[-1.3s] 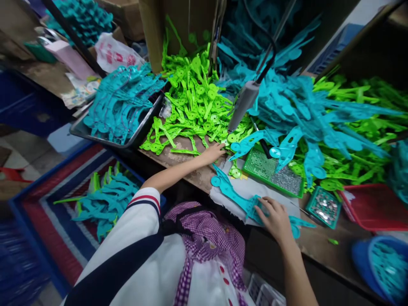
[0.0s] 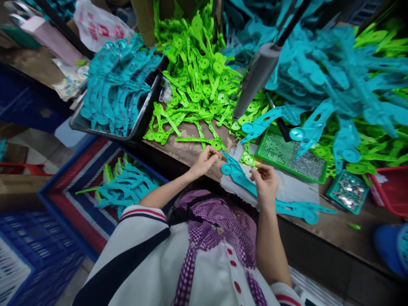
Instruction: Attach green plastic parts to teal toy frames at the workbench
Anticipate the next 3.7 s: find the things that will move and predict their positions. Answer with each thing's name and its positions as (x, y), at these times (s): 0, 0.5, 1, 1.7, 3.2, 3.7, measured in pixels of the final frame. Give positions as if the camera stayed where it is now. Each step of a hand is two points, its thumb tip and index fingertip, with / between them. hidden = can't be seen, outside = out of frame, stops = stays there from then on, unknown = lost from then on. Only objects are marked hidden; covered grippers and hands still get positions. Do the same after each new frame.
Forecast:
teal plastic toy frame: (261, 194) (269, 193) (271, 188) (273, 195) stops
left hand: (222, 155)/(219, 155) (227, 173)/(225, 165) (228, 173)/(225, 167) (244, 167)/(250, 167) (261, 200)/(270, 195) (261, 200)/(271, 195)
right hand: (246, 165)/(248, 163) (236, 163)/(236, 161) (231, 163)/(229, 160) (238, 178)/(239, 171) (328, 204)/(321, 203) (327, 204)/(322, 203)

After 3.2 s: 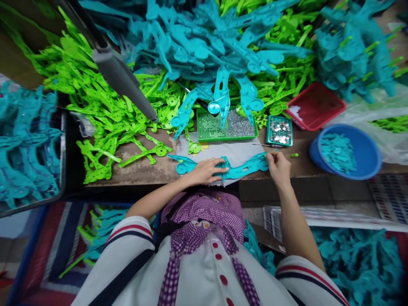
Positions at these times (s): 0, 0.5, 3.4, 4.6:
left hand: (222, 179)/(228, 170) (222, 179)/(228, 170) (174, 139)/(178, 137) (160, 155)/(158, 154)

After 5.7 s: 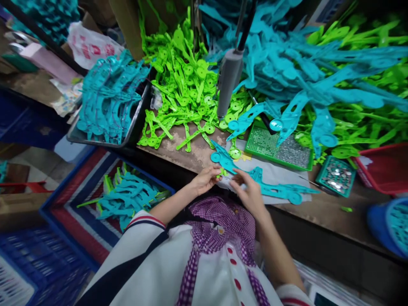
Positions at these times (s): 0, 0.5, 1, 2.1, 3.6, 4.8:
teal plastic toy frame: (256, 178) (270, 186) (256, 177) (257, 177) (252, 189) (253, 185)
small green plastic peg: (220, 176) (208, 160) (207, 158) (208, 162) (315, 205) hidden
left hand: (222, 171)/(220, 168) (215, 158)/(216, 157) (215, 160)/(214, 152) (216, 165)/(214, 158) (249, 202)/(265, 189) (248, 195)/(254, 186)
right hand: (235, 183)/(235, 171) (244, 145)/(250, 144) (227, 155)/(231, 156) (219, 156)/(215, 155) (322, 198)/(320, 199) (303, 201)/(296, 199)

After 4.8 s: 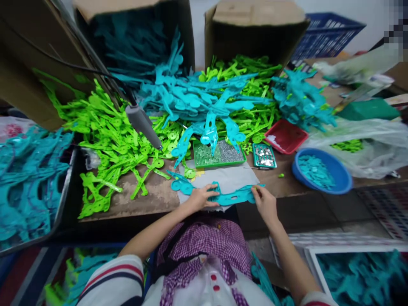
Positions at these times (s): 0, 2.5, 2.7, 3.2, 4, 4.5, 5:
teal plastic toy frame: (210, 126) (199, 164) (216, 164) (207, 171) (221, 196) (202, 200) (210, 199)
left hand: (218, 206)/(218, 195) (209, 201)/(202, 179) (212, 222)/(216, 207) (199, 219)/(198, 209) (168, 209)/(161, 205) (171, 200)/(168, 200) (178, 210)/(173, 189)

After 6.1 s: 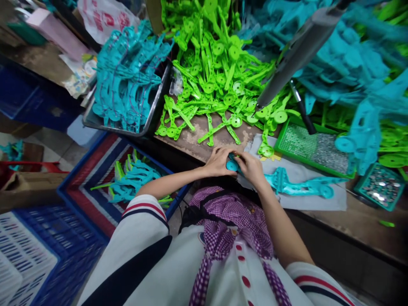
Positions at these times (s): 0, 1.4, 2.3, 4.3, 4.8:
teal plastic toy frame: (279, 181) (279, 179) (269, 179) hidden hidden
teal plastic toy frame: (366, 123) (366, 123) (366, 123) (366, 123) (386, 121)
left hand: (237, 176)/(238, 152) (288, 197)/(304, 194) (281, 195)/(293, 190) (239, 187)/(243, 185) (260, 175)/(261, 172)

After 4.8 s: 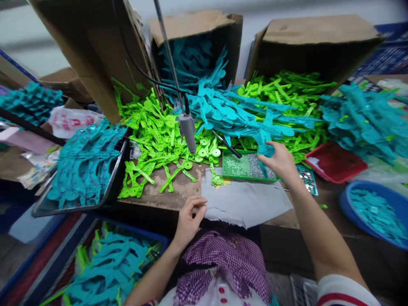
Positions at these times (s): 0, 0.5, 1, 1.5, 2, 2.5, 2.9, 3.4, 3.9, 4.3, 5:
teal plastic toy frame: (265, 143) (266, 167) (242, 213) (239, 207) (239, 207) (239, 204) (241, 207) (242, 207) (238, 208) (239, 204) (233, 210)
left hand: (203, 208)/(206, 204) (253, 178)/(254, 160) (223, 212)/(227, 207) (221, 210)/(225, 204) (223, 214)/(227, 203) (217, 204)/(218, 199) (221, 201)/(227, 200) (204, 207)/(196, 191) (204, 203)/(198, 193) (204, 204)/(198, 194) (183, 194)/(192, 187)
right hand: (259, 155)/(265, 143) (267, 216)/(271, 197) (277, 233)/(264, 222) (276, 177)/(277, 171) (279, 170)/(279, 166) (295, 168)/(295, 167) (219, 211)/(213, 208) (201, 176)/(202, 175) (200, 190)/(201, 190) (198, 192)/(197, 191) (198, 203)/(197, 195)

